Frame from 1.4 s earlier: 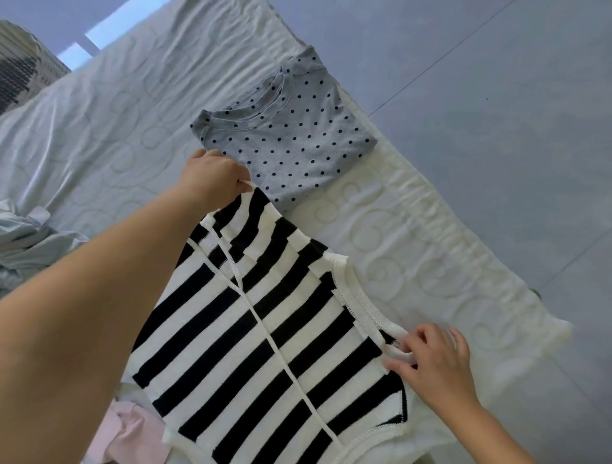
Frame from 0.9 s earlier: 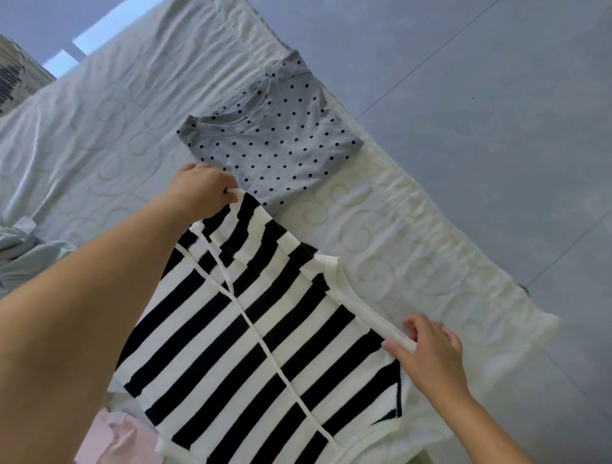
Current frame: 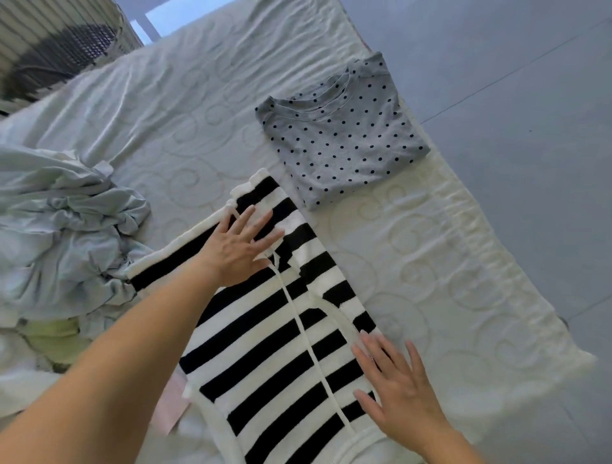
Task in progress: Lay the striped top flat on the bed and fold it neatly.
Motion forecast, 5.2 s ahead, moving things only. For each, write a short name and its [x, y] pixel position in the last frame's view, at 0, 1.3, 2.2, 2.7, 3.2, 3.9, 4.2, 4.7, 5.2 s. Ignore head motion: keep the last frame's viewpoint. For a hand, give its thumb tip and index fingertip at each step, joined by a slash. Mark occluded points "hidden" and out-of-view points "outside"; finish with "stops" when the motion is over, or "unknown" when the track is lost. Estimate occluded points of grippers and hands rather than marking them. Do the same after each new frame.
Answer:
black-and-white striped top: [268, 330] [280, 323] [295, 299] [297, 308] [293, 313] [291, 306] [283, 309] [293, 326] [294, 318]
left hand: [272, 258]/[280, 225] [261, 416]/[212, 408] [304, 420]/[267, 387] [302, 453]/[280, 389] outside/[314, 435] outside/[325, 447] [294, 462]/[311, 435] outside [229, 352]/[257, 366]
right hand: [357, 384]/[359, 346] [165, 305]/[135, 300] [216, 244]/[208, 252] [296, 328]/[273, 308] [466, 407]/[397, 369] [416, 408]/[388, 388] [388, 395]/[367, 383] [403, 417]/[393, 413] [334, 310]/[344, 329]

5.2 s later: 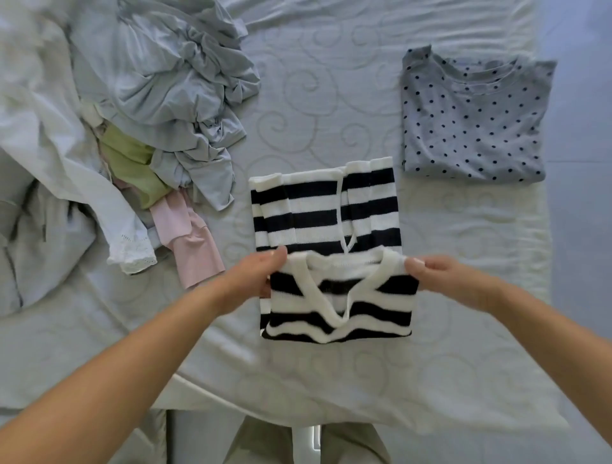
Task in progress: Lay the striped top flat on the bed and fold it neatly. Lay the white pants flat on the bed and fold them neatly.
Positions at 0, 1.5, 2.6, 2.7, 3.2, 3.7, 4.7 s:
black-and-white striped top: [330, 258] [324, 250] [430, 154] [429, 157] [477, 143] stops
white long-sleeved top with lace trim: [53, 139] [53, 139] [53, 139] [53, 139] [53, 139] [53, 139] [35, 91]
left hand: [288, 247]/[298, 274] [293, 231]/[285, 198] [421, 121]/[430, 91] [420, 124]/[419, 102] [407, 166]/[378, 146] [166, 191]/[128, 158] [8, 124]/outside
right hand: [401, 262]/[391, 284] [369, 231]/[361, 203] [530, 115]/[539, 84] [525, 119]/[540, 91] [469, 160]/[474, 140] [319, 181]/[332, 147] [42, 135]/[73, 108]

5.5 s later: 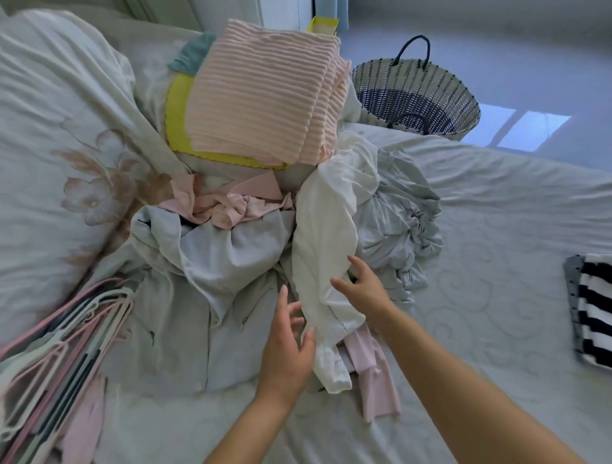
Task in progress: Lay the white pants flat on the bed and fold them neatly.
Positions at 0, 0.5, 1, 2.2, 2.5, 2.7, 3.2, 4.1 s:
white long-sleeved top with lace trim: [325, 239] [329, 235] [344, 234] hidden hidden hidden hidden hidden
left hand: [312, 326]/[289, 284] [322, 256]/[294, 221] [328, 248]/[301, 212] unknown
right hand: [330, 277]/[348, 253] [326, 243]/[328, 228] [363, 218]/[366, 208] unknown

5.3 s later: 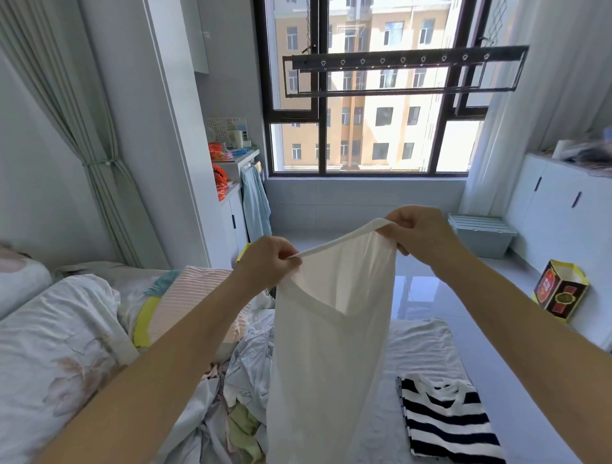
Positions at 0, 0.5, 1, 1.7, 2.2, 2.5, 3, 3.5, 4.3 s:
white long-sleeved top with lace trim: [330, 354] [340, 355] [332, 341] [348, 339] [348, 338] [344, 331] [353, 327] [345, 342] [344, 318]
left hand: [299, 257]/[299, 262] [290, 254]/[286, 262] [285, 215]/[288, 220] [281, 217]/[274, 232] [280, 226]/[277, 232] [277, 213]/[274, 209] [258, 205]/[266, 206] [261, 237]/[285, 240] [236, 203]/[252, 208]
right hand: [377, 224]/[381, 230] [397, 220]/[405, 226] [416, 233]/[404, 232] [411, 224]/[418, 233] [415, 228]/[434, 234] [429, 223]/[434, 221] [428, 218]/[426, 209] [431, 248]/[411, 236] [428, 200]/[415, 197]

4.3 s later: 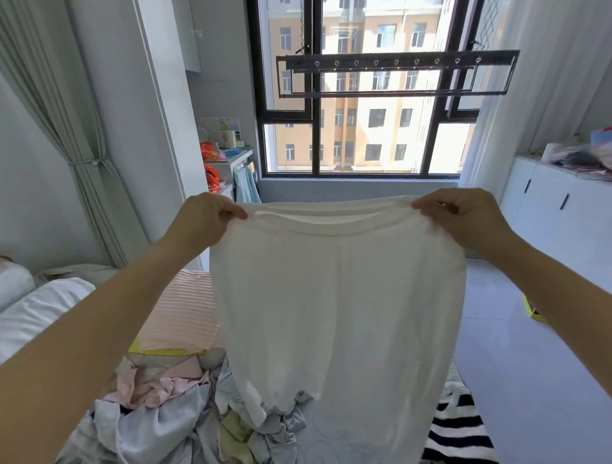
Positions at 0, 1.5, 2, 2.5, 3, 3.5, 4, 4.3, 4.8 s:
white long-sleeved top with lace trim: [339, 325] [336, 351] [351, 432] [356, 448] outside outside outside outside [361, 463]
left hand: [227, 206]/[244, 212] [239, 377]/[263, 366] outside outside outside outside [362, 458]/[350, 439] [394, 396]/[385, 380] [404, 378]/[415, 381]
right hand: [426, 205]/[413, 201] [440, 381]/[421, 378] outside outside outside outside outside outside outside

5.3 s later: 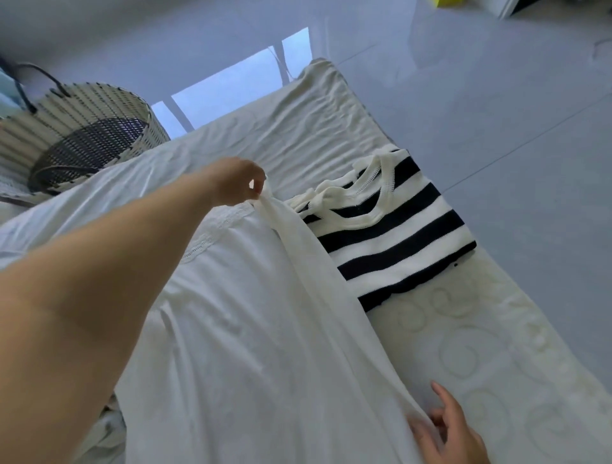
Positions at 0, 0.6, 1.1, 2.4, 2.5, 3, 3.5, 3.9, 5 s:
white long-sleeved top with lace trim: [268, 340] [262, 398] [263, 394] [249, 380] [250, 378] [255, 387] [255, 387] [257, 382] [247, 460]
left hand: [257, 191]/[259, 191] [192, 257]/[193, 262] [223, 278]/[219, 262] [163, 205]/[169, 207] [161, 211]/[168, 211] [253, 262]/[261, 227] [224, 287]/[218, 254] [119, 293]/[97, 274] outside
right hand: [407, 435]/[419, 381] outside outside outside/[378, 439] outside/[376, 438] outside/[379, 432] outside/[355, 417] outside outside

